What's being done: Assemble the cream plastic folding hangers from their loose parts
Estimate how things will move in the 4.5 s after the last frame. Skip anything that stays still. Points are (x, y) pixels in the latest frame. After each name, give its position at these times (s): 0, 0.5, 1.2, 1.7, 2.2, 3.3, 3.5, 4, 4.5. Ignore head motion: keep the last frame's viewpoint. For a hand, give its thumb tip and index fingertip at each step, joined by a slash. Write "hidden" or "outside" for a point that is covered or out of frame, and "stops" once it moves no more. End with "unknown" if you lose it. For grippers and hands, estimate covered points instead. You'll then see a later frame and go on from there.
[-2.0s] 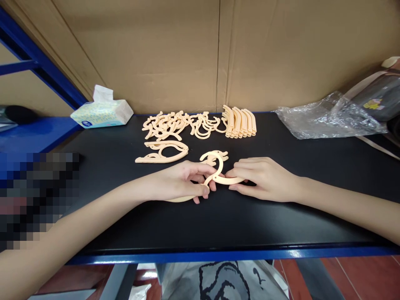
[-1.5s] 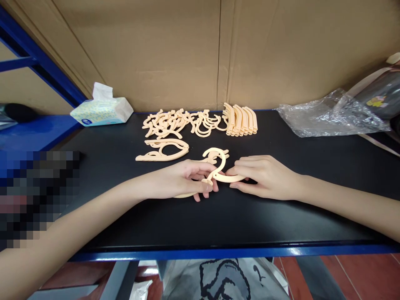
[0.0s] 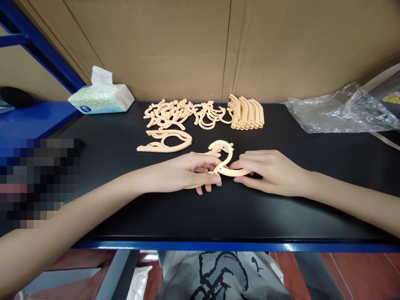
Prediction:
left hand: (224, 179)/(228, 180) (224, 180)/(229, 180) (223, 174)/(225, 183) (227, 173)/(233, 174) (226, 170)/(229, 171) (227, 174)/(236, 174) (227, 175)/(235, 175) (226, 175)/(234, 175) (227, 179)/(232, 177)
right hand: (238, 177)/(232, 174) (238, 178)/(232, 174) (237, 178)/(231, 172) (238, 181)/(235, 178) stops

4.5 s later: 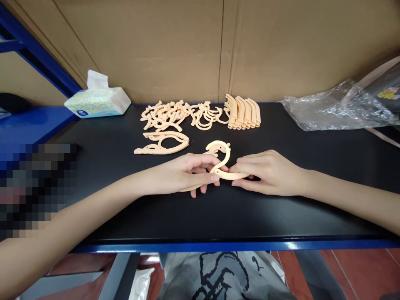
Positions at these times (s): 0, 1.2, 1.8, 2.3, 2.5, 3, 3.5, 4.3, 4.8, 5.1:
left hand: (224, 179)/(230, 177) (224, 178)/(230, 177) (224, 176)/(229, 174) (225, 178)/(229, 174) (224, 177)/(229, 174) (227, 177)/(229, 174) (225, 176)/(228, 174) (225, 177)/(223, 179) (227, 169)/(226, 168) (225, 166)/(228, 166)

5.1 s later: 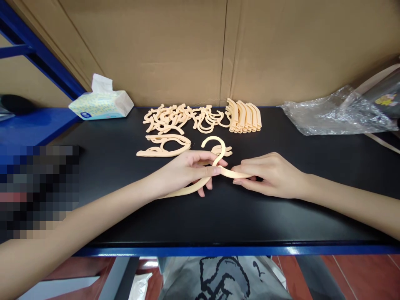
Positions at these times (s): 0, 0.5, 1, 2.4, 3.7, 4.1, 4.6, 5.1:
cream plastic folding hanger: (218, 168) (218, 172) (217, 174) (218, 168) (221, 176) stops
left hand: (227, 170)/(229, 169) (223, 167)/(230, 174) (224, 170)/(230, 165) (223, 167)/(231, 173) (228, 178)/(231, 187) (229, 178)/(229, 190) stops
right hand: (238, 181)/(234, 180) (238, 183)/(232, 181) (237, 184)/(232, 180) (237, 172)/(232, 168) (236, 179)/(233, 173) (235, 183)/(231, 174) (236, 183)/(234, 176) (237, 184)/(234, 178)

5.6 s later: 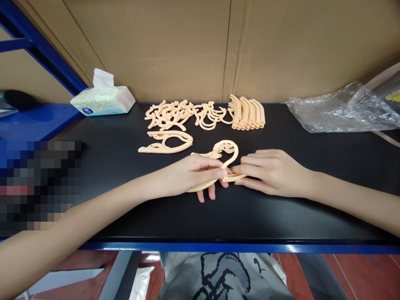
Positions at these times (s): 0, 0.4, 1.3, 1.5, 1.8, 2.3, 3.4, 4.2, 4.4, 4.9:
left hand: (231, 172)/(233, 184) (232, 174)/(232, 187) (236, 173)/(229, 190) (237, 175)/(228, 190) (235, 175)/(227, 191) (232, 174)/(228, 189) (233, 173)/(232, 187) (235, 177)/(224, 192) (234, 177)/(224, 192) (232, 177)/(220, 190)

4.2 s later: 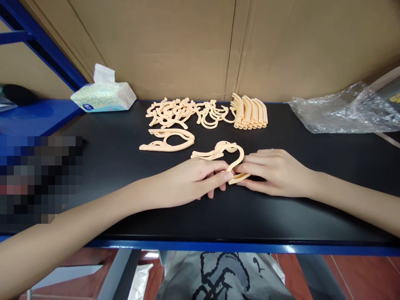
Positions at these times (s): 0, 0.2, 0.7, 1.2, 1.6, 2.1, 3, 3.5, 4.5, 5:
cream plastic folding hanger: (229, 174) (229, 175) (229, 175) (229, 175) (229, 174) (229, 175) (229, 175) (229, 174) (230, 174) (226, 166)
left hand: (238, 176)/(226, 192) (237, 177)/(226, 192) (234, 176)/(221, 190) (233, 178)/(218, 188) (232, 177)/(215, 188) (232, 177)/(215, 187) (232, 179)/(218, 188) (229, 178)/(221, 185) (230, 181)/(218, 187) (228, 166)/(216, 182)

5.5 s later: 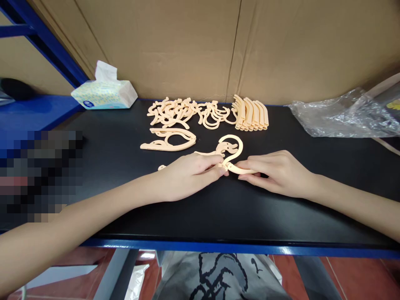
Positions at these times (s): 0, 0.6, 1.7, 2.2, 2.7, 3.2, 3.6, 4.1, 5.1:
cream plastic folding hanger: (226, 165) (226, 168) (227, 176) (226, 178) (226, 181) (224, 173) (225, 171) (224, 176) (227, 194)
left hand: (228, 167)/(221, 181) (234, 168)/(218, 187) (233, 180)/(221, 195) (234, 182)/(222, 197) (234, 185)/(226, 202) (231, 168)/(235, 179) (227, 178)/(211, 181) (226, 185)/(207, 183) (229, 202)/(208, 196)
right hand: (243, 176)/(236, 172) (242, 176)/(239, 169) (243, 175)/(241, 172) (242, 177)/(243, 174) (240, 184)/(247, 180) (240, 184)/(249, 180) (240, 181)/(248, 178) (239, 183)/(245, 171) (247, 160)/(237, 147)

